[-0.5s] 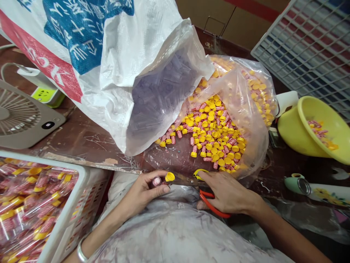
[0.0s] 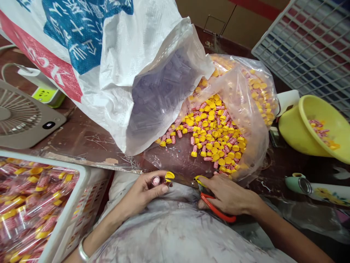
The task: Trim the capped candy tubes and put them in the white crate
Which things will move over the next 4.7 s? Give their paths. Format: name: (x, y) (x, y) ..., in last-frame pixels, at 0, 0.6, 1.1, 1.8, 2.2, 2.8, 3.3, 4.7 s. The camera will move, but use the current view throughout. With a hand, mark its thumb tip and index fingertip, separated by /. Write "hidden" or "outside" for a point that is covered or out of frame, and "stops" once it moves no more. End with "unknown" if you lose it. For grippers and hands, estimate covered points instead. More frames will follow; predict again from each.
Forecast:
red and yellow handled scissors: (202, 190) (202, 187) (202, 189) (203, 188) (201, 187) (201, 190) (192, 162) (183, 158)
clear candy tube with yellow cap: (169, 178) (167, 178) (168, 179) (165, 179) (167, 179) (167, 179) (167, 180) (165, 188)
clear candy tube with yellow cap: (156, 181) (154, 183) (154, 185) (152, 185) (153, 185) (153, 185) (153, 187) (150, 204)
left hand: (170, 187)/(174, 176) (172, 188)/(173, 181) (174, 188)/(174, 187) (172, 186)/(169, 189) (175, 189)/(175, 181) (173, 188)/(170, 188) (173, 188)/(168, 190) (157, 195)/(159, 187)
right hand: (197, 202)/(203, 193) (199, 201)/(200, 182) (197, 202)/(205, 191) (199, 198)/(204, 191) (195, 201)/(201, 185) (196, 202)/(204, 198) (195, 169)/(201, 163) (177, 191)/(185, 190)

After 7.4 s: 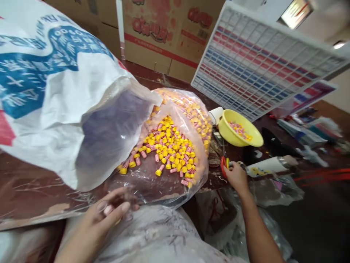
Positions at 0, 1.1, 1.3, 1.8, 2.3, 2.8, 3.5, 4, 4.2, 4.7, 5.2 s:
red and yellow handled scissors: (225, 164) (215, 169) stops
clear candy tube with yellow cap: (129, 202) (132, 196) (136, 194) (131, 196) outside hidden hidden hidden hidden hidden hidden
clear candy tube with yellow cap: (106, 210) (110, 206) (114, 205) (112, 207) hidden hidden (115, 196) (124, 213) (121, 212) (122, 218) (121, 222)
yellow cap with pink candy: hidden (155, 170) (146, 174) (131, 192) hidden hidden hidden hidden hidden hidden hidden
yellow cap with pink candy: hidden hidden hidden hidden hidden hidden (123, 202) (130, 207) (129, 205) (132, 211) (141, 199)
left hand: (127, 203)/(130, 192) (134, 197)/(137, 193) (137, 197)/(141, 192) (133, 197)/(138, 195) outside unknown
right hand: (220, 166)/(224, 169) (155, 173)/(155, 175) (147, 174)/(147, 169) (122, 220)/(126, 190) (136, 197)/(136, 181) (147, 174)/(151, 176) (129, 202)/(134, 200) (135, 199)/(140, 204) (137, 201)/(141, 206) (139, 213)/(145, 210) (147, 197)/(146, 194)

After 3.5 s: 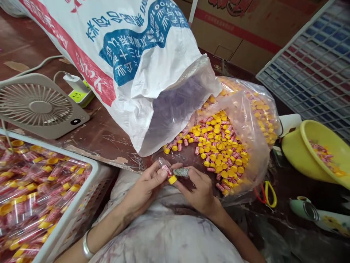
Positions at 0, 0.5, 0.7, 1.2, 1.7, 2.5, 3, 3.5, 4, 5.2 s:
clear candy tube with yellow cap: (166, 170) (169, 187) (166, 185) (165, 190) (163, 192) (159, 190) (154, 187) hidden hidden (182, 179)
yellow cap with pink candy: (172, 178) (174, 185) (173, 182) (173, 188) (183, 183) (177, 182) (186, 178) (214, 176) hidden hidden
left hand: (169, 169)/(172, 166) (175, 192)/(176, 186) (171, 190)/(173, 182) (168, 193)/(174, 187) (162, 197)/(164, 190) (173, 188)/(171, 188) (170, 186)/(167, 185) unknown
right hand: (175, 180)/(180, 181) (179, 180)/(183, 187) (180, 182)/(182, 188) (178, 193)/(184, 194) (189, 184)/(188, 180) (180, 184)/(182, 177) (188, 179)/(187, 173) (205, 171)/(204, 170) outside (179, 195)/(182, 174)

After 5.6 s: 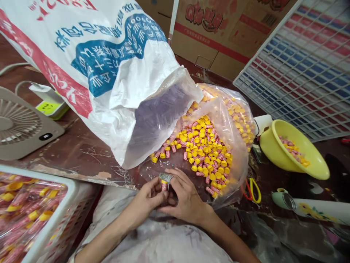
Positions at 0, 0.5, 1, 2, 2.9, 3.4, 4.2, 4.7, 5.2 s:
clear candy tube with yellow cap: (164, 186) (155, 143) (152, 170) (148, 155) (144, 166) (144, 168) hidden hidden hidden
clear candy tube with yellow cap: hidden hidden hidden (153, 151) (153, 163) (153, 164) hidden hidden hidden
clear candy tube with yellow cap: hidden hidden hidden hidden (161, 160) (165, 167) hidden hidden hidden
yellow cap with pink candy: hidden hidden hidden hidden (179, 159) (169, 176) hidden hidden hidden
left hand: (173, 192)/(170, 190) (150, 142)/(152, 143) (165, 170)/(166, 166) (146, 157)/(152, 152) (160, 167)/(159, 161) (164, 162)/(165, 160) unknown
right hand: (156, 212)/(163, 185) (169, 159)/(171, 155) (177, 155)/(180, 152) (170, 163)/(175, 158) (183, 162)/(185, 155) (173, 185)/(176, 182) (174, 187)/(178, 158) (187, 159)/(184, 157) (188, 164)/(186, 163)

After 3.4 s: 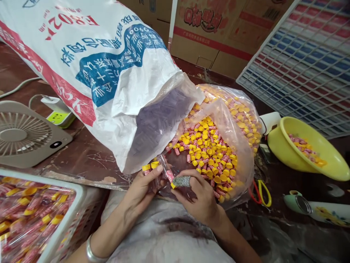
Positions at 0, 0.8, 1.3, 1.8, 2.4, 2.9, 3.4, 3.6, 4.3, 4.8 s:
right hand: (176, 189)/(179, 186) (177, 190)/(180, 161) (190, 161)/(187, 159) (191, 167)/(190, 165) (311, 120)/(317, 131) (314, 117)/(316, 122) (183, 159)/(178, 156) (163, 148)/(168, 139) (174, 146)/(182, 138) (189, 140)/(189, 135)

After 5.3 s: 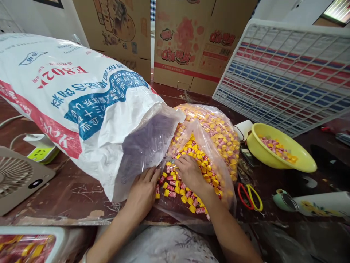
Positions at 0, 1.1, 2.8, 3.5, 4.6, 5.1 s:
large white printed sack: (93, 106) (93, 106) (85, 104) (98, 104) stops
left hand: (151, 183)/(159, 172) (158, 164)/(155, 150) (93, 172)/(95, 174) unknown
right hand: (177, 168)/(174, 169) (175, 172)/(179, 170) (102, 95)/(108, 91) (176, 193)/(177, 197) (161, 208)/(161, 197) (153, 237)/(157, 204)

